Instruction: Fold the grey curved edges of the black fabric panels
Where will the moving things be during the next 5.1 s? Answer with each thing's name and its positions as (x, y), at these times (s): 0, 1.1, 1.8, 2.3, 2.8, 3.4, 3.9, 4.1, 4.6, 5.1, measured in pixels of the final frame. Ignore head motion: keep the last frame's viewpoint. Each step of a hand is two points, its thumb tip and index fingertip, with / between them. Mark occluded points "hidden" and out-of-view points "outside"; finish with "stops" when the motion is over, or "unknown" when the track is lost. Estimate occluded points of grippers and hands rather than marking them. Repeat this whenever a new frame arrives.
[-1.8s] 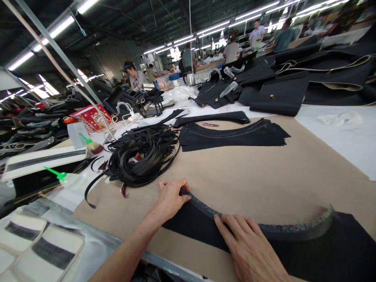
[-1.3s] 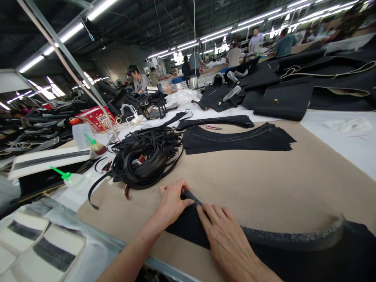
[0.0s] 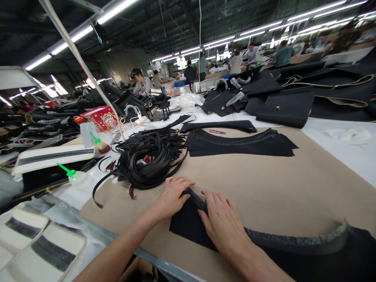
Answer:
black fabric panel with curved grey edge: (267, 252) (259, 245) (258, 245) (256, 245) (255, 246) (251, 245) (248, 240) (247, 238) (245, 238) (281, 248)
left hand: (188, 195)/(196, 186) (187, 193)/(193, 199) (186, 195)/(197, 198) (190, 197)/(195, 202) (186, 197)/(195, 202) (180, 207)/(193, 202) (180, 209)/(193, 201) (180, 210)/(193, 199) (178, 210)/(192, 201) (190, 208)/(199, 204)
right hand: (205, 210)/(201, 198) (203, 207)/(195, 205) (201, 207)/(200, 204) (203, 207)/(198, 207) (207, 215)/(197, 210) (203, 213)/(192, 203) (199, 207)/(189, 198) (197, 205)/(187, 197) (189, 199)/(183, 193) (217, 221)/(212, 211)

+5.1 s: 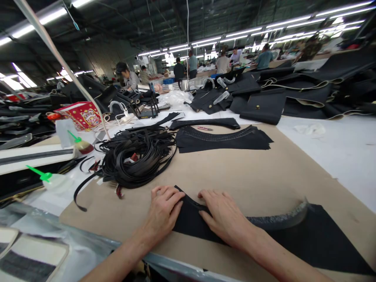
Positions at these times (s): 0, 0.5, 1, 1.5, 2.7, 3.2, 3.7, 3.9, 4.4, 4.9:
black fabric panel with curved grey edge: (258, 227) (253, 234) (254, 235) (253, 237) (233, 242) (233, 244) (238, 248) (235, 251) (241, 249) (248, 252)
left hand: (180, 201)/(188, 196) (195, 206)/(206, 210) (196, 210)/(206, 211) (196, 217)/(214, 214) (202, 228)/(213, 224) (216, 229)/(224, 228) (219, 246)/(232, 231) (214, 245)/(229, 238) (235, 238)/(250, 238) (238, 256)/(250, 243)
right hand: (205, 211)/(200, 202) (215, 213)/(209, 213) (216, 215)/(211, 219) (230, 222)/(229, 230) (240, 231)/(238, 235) (240, 234)/(234, 232) (246, 233)/(244, 240) (251, 236)/(249, 242) (256, 237)/(254, 241) (267, 239)/(267, 242)

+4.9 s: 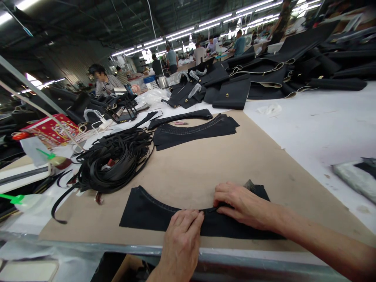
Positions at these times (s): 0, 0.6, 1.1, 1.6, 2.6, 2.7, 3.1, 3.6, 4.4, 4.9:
black fabric panel with curved grey edge: (203, 222) (197, 222) (196, 222) (188, 223) (191, 222) stops
left hand: (194, 227)/(205, 215) (205, 213)/(215, 209) (208, 219)/(215, 206) (216, 213)/(222, 203) (222, 220)/(228, 204) (225, 213)/(228, 198) (228, 206)/(239, 202) (231, 210)/(239, 199) (235, 209)/(243, 196) (234, 208)/(244, 194)
right hand: (217, 208)/(218, 211) (221, 209)/(219, 210) (223, 206)/(224, 210) (232, 209)/(229, 204) (240, 203)/(237, 203) (241, 202)/(237, 202) (245, 199)/(241, 199) (247, 197)/(242, 199) (250, 195)/(246, 195) (255, 192)/(249, 195)

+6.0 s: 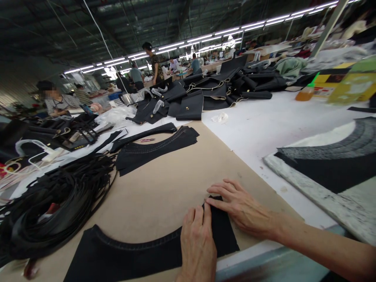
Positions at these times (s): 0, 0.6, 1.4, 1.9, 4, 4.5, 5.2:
black fabric panel with curved grey edge: (156, 255) (157, 257) (146, 262) (156, 258) (178, 245) (175, 245) (165, 165)
left hand: (199, 224)/(207, 203) (199, 229)/(206, 207) (168, 243)/(177, 230) (174, 253)/(174, 233) (116, 256)/(111, 235) (89, 249)/(94, 233) (107, 167)/(105, 165)
right hand: (226, 206)/(206, 203) (235, 202)/(211, 193) (205, 223)/(187, 211) (191, 238)/(174, 224) unknown

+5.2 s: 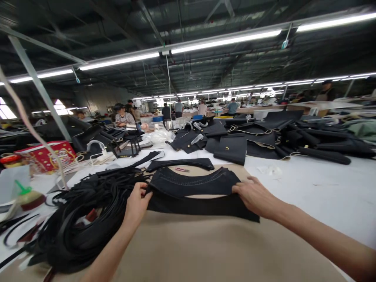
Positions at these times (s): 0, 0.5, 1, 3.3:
black fabric panel with curved grey edge: (197, 206) (184, 187) (202, 185) (202, 185)
right hand: (244, 193)/(236, 198) (239, 197)/(231, 189) outside unknown

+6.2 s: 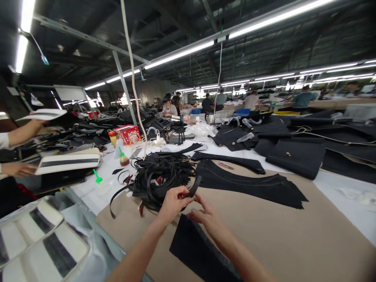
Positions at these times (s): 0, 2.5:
black fabric panel with curved grey edge: (203, 257) outside
left hand: (194, 197)/(189, 200) outside
right hand: (195, 209)/(194, 197) outside

